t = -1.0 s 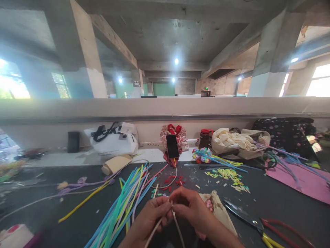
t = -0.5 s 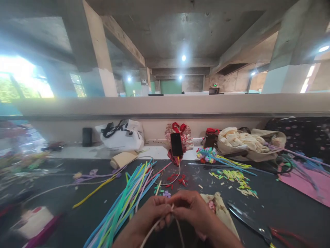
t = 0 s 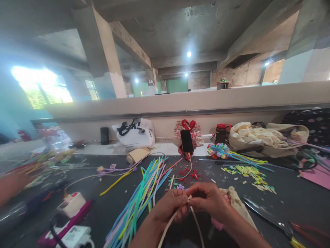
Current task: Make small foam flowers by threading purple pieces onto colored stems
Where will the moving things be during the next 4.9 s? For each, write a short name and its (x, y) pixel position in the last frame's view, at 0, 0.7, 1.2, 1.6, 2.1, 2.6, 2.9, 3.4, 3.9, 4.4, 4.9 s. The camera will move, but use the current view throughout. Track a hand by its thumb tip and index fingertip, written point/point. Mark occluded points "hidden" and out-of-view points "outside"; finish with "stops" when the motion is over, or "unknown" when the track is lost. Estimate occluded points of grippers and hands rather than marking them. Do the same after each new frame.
beige flexible stem: (189, 200) (188, 198) (188, 197) (187, 192) (189, 194) (193, 196) (194, 194) (190, 195) (192, 194) (194, 196) (190, 197)
left hand: (189, 196)/(189, 207) (188, 191)/(188, 196) (190, 194)/(188, 194) (189, 191)/(189, 196) (191, 195)/(188, 195) (195, 197)/(192, 203) (196, 200)/(193, 205) (193, 199)/(191, 204) (194, 199)/(191, 203) (194, 200)/(195, 205) (192, 196)/(190, 202)
right hand: (189, 202)/(186, 199) (191, 194)/(190, 196) (191, 192)/(187, 193) (189, 192)/(186, 193) (193, 194)/(188, 197) (197, 193)/(194, 196) (201, 187)/(196, 189) (193, 193)/(189, 193) (195, 189)/(192, 189) (198, 191)/(193, 191) (192, 193)/(188, 194)

